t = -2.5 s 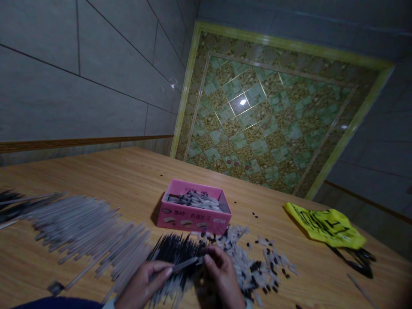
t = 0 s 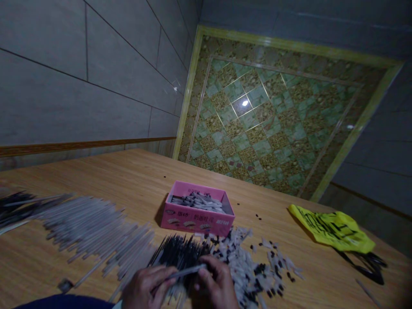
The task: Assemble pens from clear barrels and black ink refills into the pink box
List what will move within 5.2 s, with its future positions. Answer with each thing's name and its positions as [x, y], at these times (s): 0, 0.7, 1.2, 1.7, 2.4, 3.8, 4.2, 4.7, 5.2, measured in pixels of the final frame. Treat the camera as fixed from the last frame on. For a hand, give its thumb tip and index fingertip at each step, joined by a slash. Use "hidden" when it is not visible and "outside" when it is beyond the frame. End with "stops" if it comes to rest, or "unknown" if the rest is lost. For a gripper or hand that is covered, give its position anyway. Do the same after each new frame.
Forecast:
clear pen barrel with refill: [183, 272] [209, 206] hidden hidden hidden hidden hidden hidden hidden
clear pen barrel: hidden hidden hidden [162, 251] [163, 256] [166, 259] [164, 256] [164, 256] [167, 259]
black ink refill: hidden hidden hidden hidden hidden [202, 278] [199, 274] [195, 271] [192, 269]
left hand: [175, 280]/[182, 275] [145, 246]/[148, 237] [136, 256]/[140, 251] [165, 250]/[164, 251] [169, 253]/[166, 252] [167, 256]/[164, 256] [164, 254]/[161, 253] [166, 256]/[162, 254] [168, 254]/[164, 259]
right hand: [199, 269]/[196, 263] [220, 212]/[218, 210] [218, 227]/[217, 221] [203, 282]/[198, 287] [196, 287]/[196, 290] [203, 278]/[198, 280] [217, 274]/[210, 273] [221, 288]/[216, 285] [192, 276]/[194, 272]

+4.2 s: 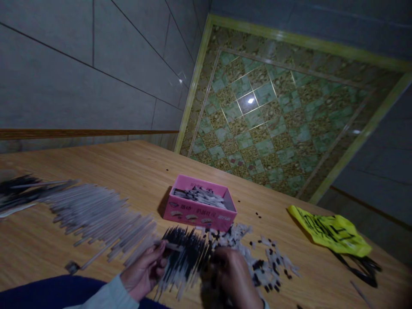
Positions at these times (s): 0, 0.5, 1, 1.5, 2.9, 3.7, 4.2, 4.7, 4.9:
clear pen barrel: [167, 245] [167, 246] [170, 249] [171, 250] [172, 252] [168, 245] [164, 245] [181, 260] [185, 262]
black ink refill: [204, 266] [199, 262] [196, 260] [190, 259] [176, 253] [169, 246] [164, 245] [182, 259] [185, 261]
left hand: [168, 244]/[165, 243] [170, 246]/[166, 244] [172, 244]/[167, 248] [171, 243]/[167, 247] [174, 248]/[170, 252] [171, 243]/[171, 240] [169, 242]/[174, 234] [179, 264]/[187, 258] [182, 268]/[189, 267]
right hand: [218, 266]/[211, 265] [221, 279]/[216, 276] [196, 266]/[197, 262] [197, 263]/[197, 263] [195, 263]/[194, 270] [213, 252]/[213, 260] [213, 285]/[204, 283] [215, 246]/[212, 240] [212, 249]/[208, 243]

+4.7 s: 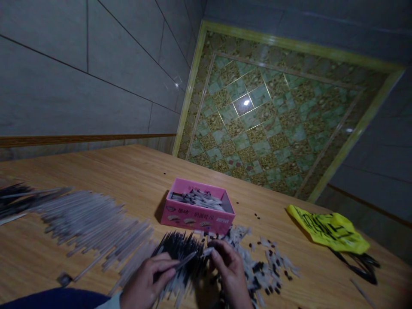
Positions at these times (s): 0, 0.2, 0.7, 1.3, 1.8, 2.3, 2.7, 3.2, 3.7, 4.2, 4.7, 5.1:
clear pen barrel: [178, 266] [182, 268] [183, 273] [181, 273] [181, 275] [209, 206] hidden hidden hidden hidden hidden hidden
black ink refill: [180, 265] [183, 267] [183, 273] [181, 273] [181, 275] [209, 206] hidden hidden hidden hidden hidden hidden
translucent pen cap: [209, 251] [205, 255] [198, 266] [197, 270] [196, 271] hidden hidden hidden hidden hidden hidden hidden
clear pen barrel: hidden hidden hidden hidden hidden hidden hidden [151, 240] [160, 248] [160, 248] [169, 257] [171, 259]
black ink refill: hidden hidden hidden hidden hidden hidden hidden hidden [201, 253] [204, 267] [182, 263] [175, 260]
left hand: [177, 270]/[185, 264] [179, 274]/[186, 273] [172, 277]/[178, 273] [173, 275]/[179, 278] [172, 278]/[179, 286] [151, 244]/[154, 235] [144, 253]/[145, 248] [148, 246]/[151, 243] [160, 244]/[158, 243] [158, 248]/[158, 243] [167, 254]/[162, 251] [171, 257]/[167, 257]
right hand: [213, 250]/[209, 243] [209, 253]/[206, 247] [200, 268]/[196, 263] [197, 267]/[194, 271] [197, 269]/[194, 271] [221, 211]/[218, 211] [224, 210]/[224, 201] [186, 271]/[177, 264] [204, 260]/[199, 257] [210, 271]/[210, 268] [190, 268]/[189, 261] [186, 266]/[187, 260]

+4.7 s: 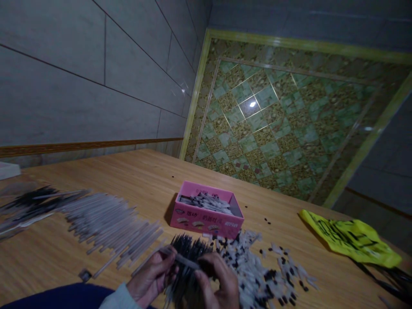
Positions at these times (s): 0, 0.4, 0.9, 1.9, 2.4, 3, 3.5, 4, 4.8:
clear pen barrel: [180, 258] [182, 261] [198, 269] [192, 261] [193, 261] [195, 262] [195, 265] stops
black ink refill: [192, 265] [185, 262] [198, 269] [192, 261] [193, 261] [195, 262] [195, 265] stops
small black pen end plug: hidden hidden hidden hidden [217, 250] [211, 255] [210, 259] [209, 261] hidden
left hand: [178, 256]/[172, 252] [181, 258]/[177, 258] [186, 270]/[191, 253] [188, 269]/[192, 263] [187, 270]/[193, 263] [188, 270]/[195, 266] [186, 270]/[193, 266] [184, 270]/[190, 266] [183, 270]/[189, 266]
right hand: [200, 271]/[199, 263] [197, 268]/[197, 262] [213, 258]/[213, 257] [223, 264]/[217, 257] [220, 252]/[217, 249] [214, 258]/[212, 254] [212, 259]/[209, 257] [210, 261]/[209, 265] [210, 261]/[207, 264]

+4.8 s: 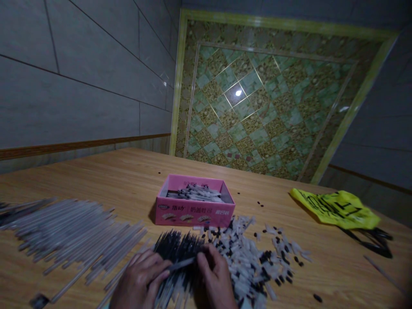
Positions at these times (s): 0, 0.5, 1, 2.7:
clear pen barrel: [178, 265] [178, 263] [180, 264] [187, 245]
black ink refill: [178, 265] [178, 263] [180, 264] [187, 245]
right hand: [198, 256]/[196, 259] [195, 261]/[194, 252] [196, 260]/[193, 257] [203, 249]/[204, 246]

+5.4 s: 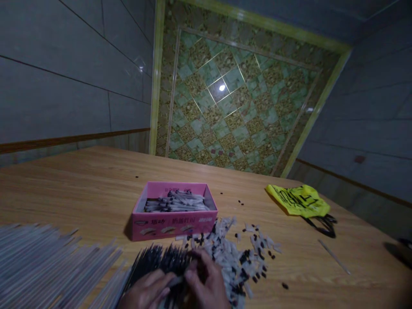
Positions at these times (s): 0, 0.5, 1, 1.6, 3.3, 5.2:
clear pen barrel: [174, 282] [160, 275] [147, 270] [147, 270] [160, 264] hidden
black ink refill: [174, 282] [160, 275] [147, 270] [147, 270] [160, 264] hidden
small black pen end plug: hidden hidden [124, 268] [122, 268] [134, 263] hidden
translucent pen cap: hidden hidden [186, 258] [179, 278] [186, 264] hidden
right hand: [193, 265]/[190, 256] [216, 267]/[209, 265] [190, 261]/[187, 249] [178, 282]/[176, 276] [191, 250]/[191, 250] unknown

